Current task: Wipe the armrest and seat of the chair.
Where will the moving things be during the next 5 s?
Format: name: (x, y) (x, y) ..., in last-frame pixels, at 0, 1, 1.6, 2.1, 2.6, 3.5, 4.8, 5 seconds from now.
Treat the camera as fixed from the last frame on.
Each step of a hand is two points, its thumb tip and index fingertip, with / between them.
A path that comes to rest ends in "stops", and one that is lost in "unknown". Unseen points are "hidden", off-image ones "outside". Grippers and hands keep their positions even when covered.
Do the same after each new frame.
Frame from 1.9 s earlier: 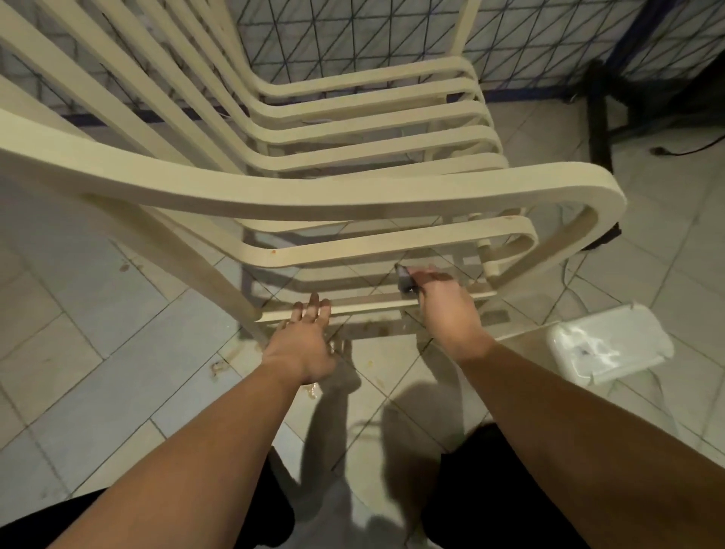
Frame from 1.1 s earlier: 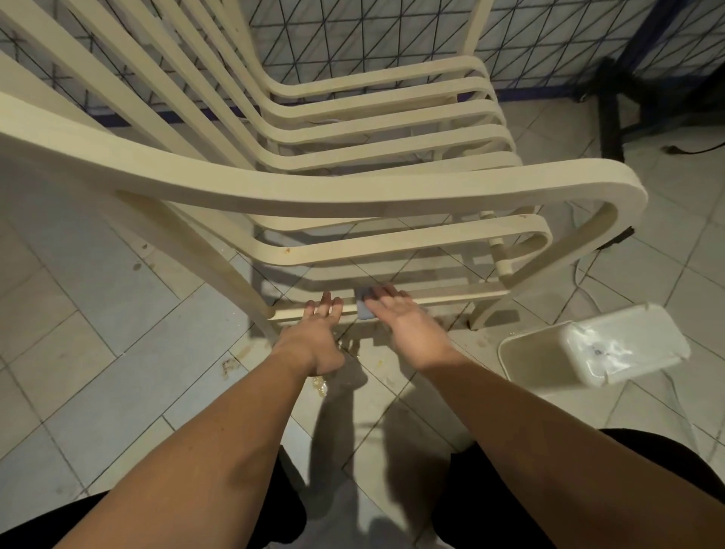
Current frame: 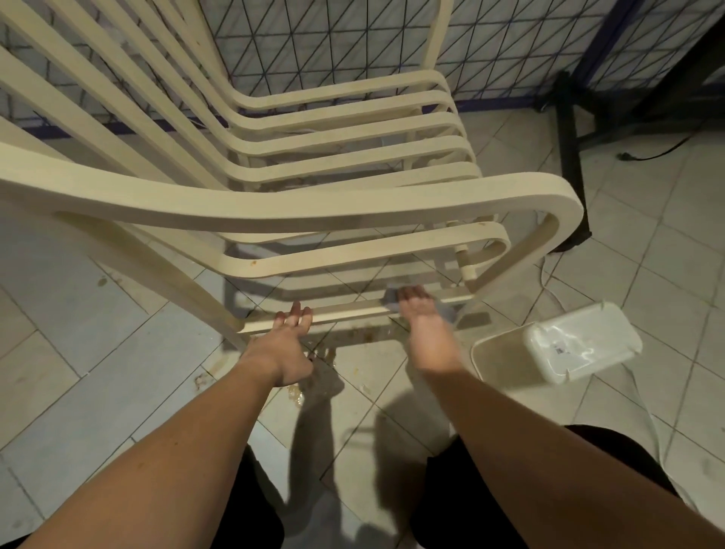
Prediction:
grey cleaning cloth: (410, 301) (443, 291) (454, 305) (489, 283) (613, 248) (422, 312) (236, 353) (219, 370)
left hand: (301, 363)/(310, 306) (295, 364)/(310, 307) (300, 364)/(308, 308) (298, 365)/(307, 308) (295, 366)/(310, 309) (294, 366)/(310, 308) (202, 357)/(215, 371) (190, 345)/(229, 352)
right hand: (416, 324)/(398, 285) (457, 316)/(457, 274) (478, 305)/(476, 301) (508, 286)/(510, 268) (599, 271)/(607, 254) (430, 318)/(428, 302) (247, 336)/(233, 329) (228, 353)/(208, 351)

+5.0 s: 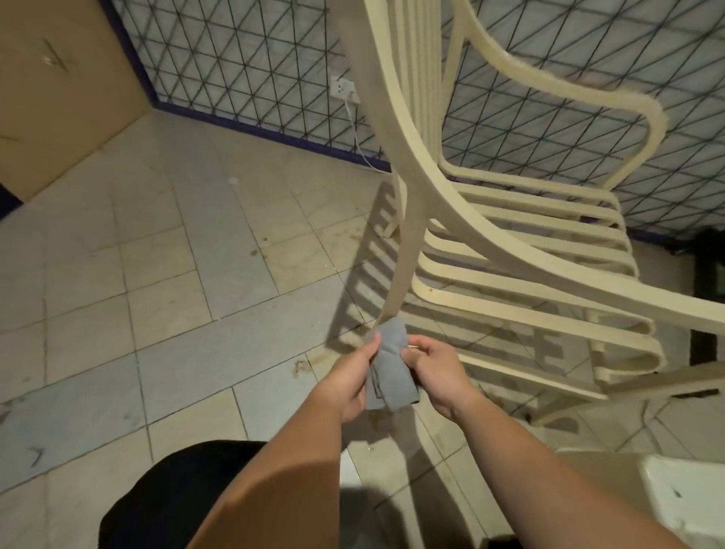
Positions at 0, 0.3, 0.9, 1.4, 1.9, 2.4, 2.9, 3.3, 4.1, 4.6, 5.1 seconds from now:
grey cleaning cloth: (390, 364) (360, 306) (426, 255) (419, 280) (413, 243) (420, 265) (396, 314) (381, 344) (391, 335) (419, 234) (369, 27)
left hand: (377, 335)/(396, 353) (344, 301)/(359, 323) (425, 259)/(423, 253) (403, 275)/(387, 256) (418, 241)/(397, 218) (417, 264)/(390, 248) (391, 316)/(379, 301) (376, 341)/(372, 329) (387, 336)/(403, 328) (421, 238)/(385, 207) (366, 2)/outside
right hand: (403, 354)/(390, 345) (495, 278)/(476, 255) (524, 232)/(512, 260) (525, 235)/(504, 249) (525, 237)/(499, 238) (526, 239)/(499, 242) (528, 239)/(507, 242) (532, 240)/(518, 247) (532, 241)/(520, 255) (529, 241)/(504, 233) (526, 242)/(500, 216)

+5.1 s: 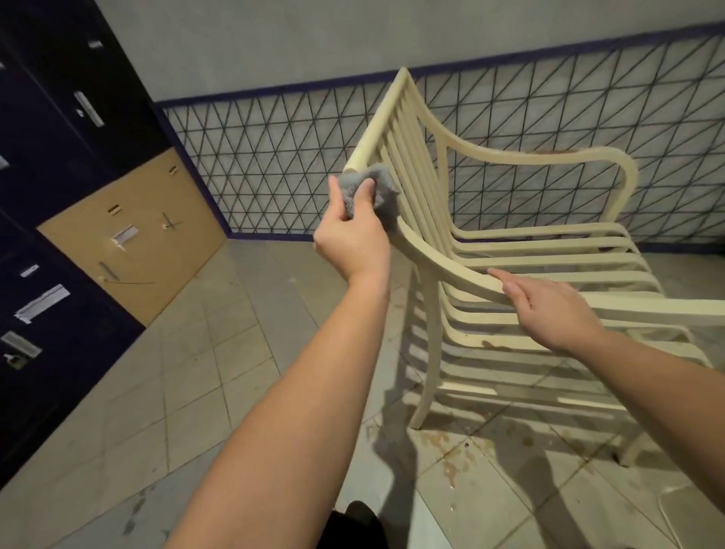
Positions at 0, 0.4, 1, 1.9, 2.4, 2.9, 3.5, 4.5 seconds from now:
grey cleaning cloth: (369, 192) (364, 184) (436, 331) (431, 401) (429, 405) (428, 409) (438, 383) (628, 400)
left hand: (366, 185)/(331, 179) (367, 186)/(336, 175) (436, 331)/(431, 325) (426, 398)/(432, 398) unknown
right hand: (509, 282)/(489, 267) (511, 280)/(492, 267) (548, 275)/(533, 252) (477, 405)/(475, 384) (472, 403)/(470, 381) (489, 403)/(471, 380) (504, 403)/(481, 384) (696, 461)/(677, 469)

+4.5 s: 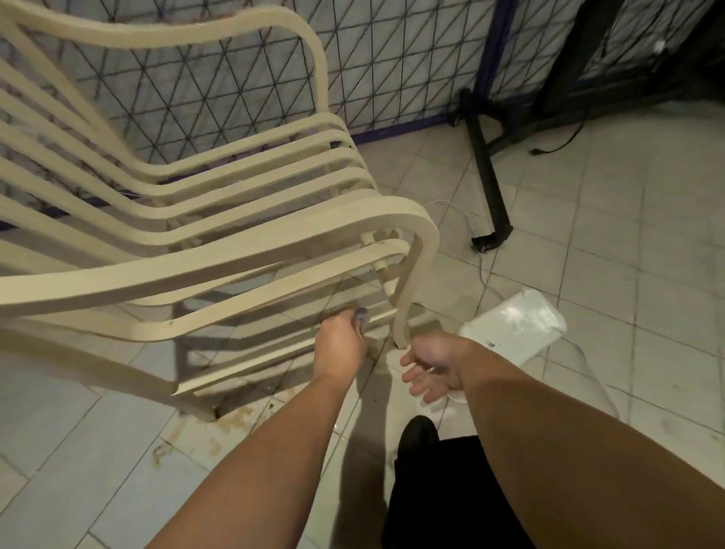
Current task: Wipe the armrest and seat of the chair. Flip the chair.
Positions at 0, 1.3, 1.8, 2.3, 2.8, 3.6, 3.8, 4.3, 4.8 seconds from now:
cream slatted armchair: (215, 238) (215, 238) (215, 238) (215, 238) (215, 238) (163, 220) (165, 223) (183, 217) (211, 223)
grey cleaning cloth: (359, 317) (460, 288) (391, 331) (335, 337) (55, 186) (151, 275) (153, 281) (230, 240) (277, 210)
left hand: (352, 320)/(363, 312) (326, 371)/(334, 320) (336, 346)/(331, 323) (310, 328)/(318, 339) (83, 351)/(124, 353) outside outside outside outside
right hand: (411, 355)/(402, 368) (457, 295)/(466, 287) (388, 339)/(389, 324) (336, 333)/(335, 318) (140, 245)/(52, 188) (170, 290)/(143, 265) (183, 284)/(150, 280) (251, 238)/(223, 241) (302, 219)/(271, 225)

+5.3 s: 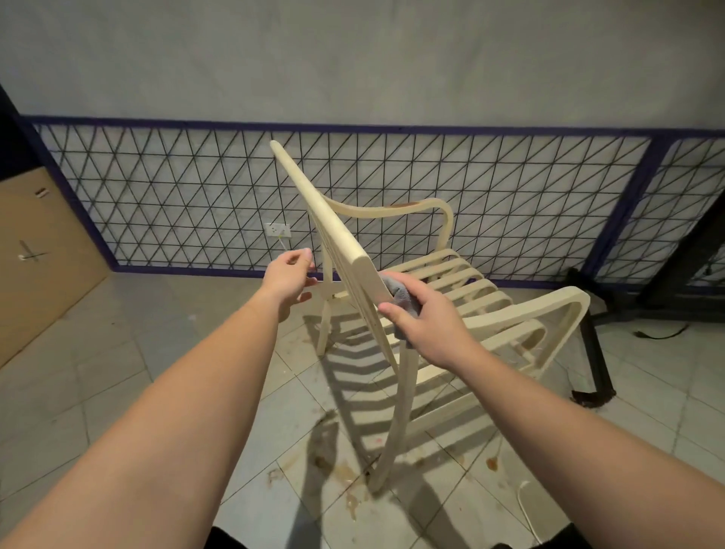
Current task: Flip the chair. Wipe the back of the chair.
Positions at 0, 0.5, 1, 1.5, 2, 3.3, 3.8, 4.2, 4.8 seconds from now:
cream slatted armchair: (402, 317) (397, 313) (403, 309) (405, 315) (406, 311) (419, 316) (412, 312) stops
grey cleaning cloth: (399, 297) (378, 301) (438, 313) (531, 294) (564, 276) (548, 357) (443, 226) (351, 230) (380, 236)
left hand: (308, 248)/(316, 256) (325, 235)/(338, 231) (350, 247)/(364, 240) (403, 261)/(407, 259) (288, 268)/(278, 259) (282, 259)/(274, 250) stops
right hand: (378, 307)/(376, 275) (389, 315)/(375, 292) (434, 315)/(434, 300) (532, 311)/(534, 288) (557, 292)/(568, 275) (543, 353)/(557, 341) (450, 242)/(449, 207) (380, 247)/(363, 246) (386, 241)/(375, 230)

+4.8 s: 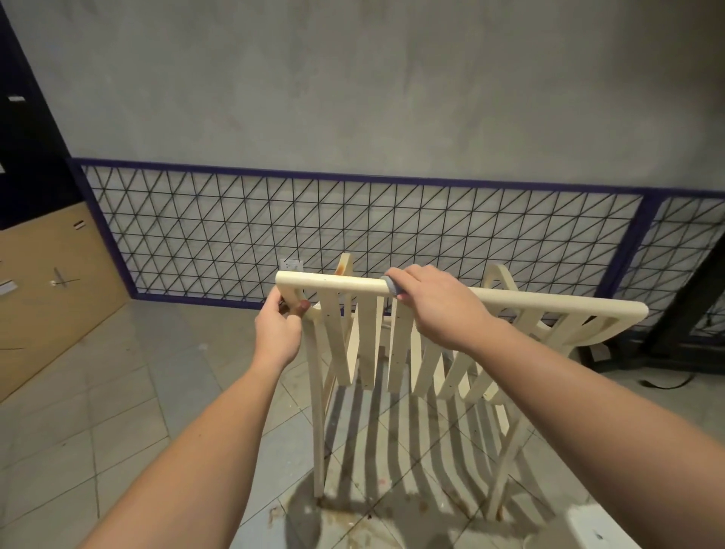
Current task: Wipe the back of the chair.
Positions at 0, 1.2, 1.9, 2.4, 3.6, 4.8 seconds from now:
cream slatted armchair: (419, 357) (419, 359) (436, 358) stops
grey cleaning cloth: (393, 285) (289, 274) (448, 289) (583, 287) (547, 297) (570, 319)
left hand: (304, 302)/(304, 294) (304, 305)/(304, 296) (372, 275)/(378, 251) (478, 288)/(481, 291) (476, 288)/(483, 289) (463, 274)/(466, 265)
right hand: (399, 290)/(389, 280) (302, 289)/(281, 270) (457, 306)/(445, 285) (584, 282)/(580, 289) (553, 300)/(539, 290) (567, 309)/(551, 282)

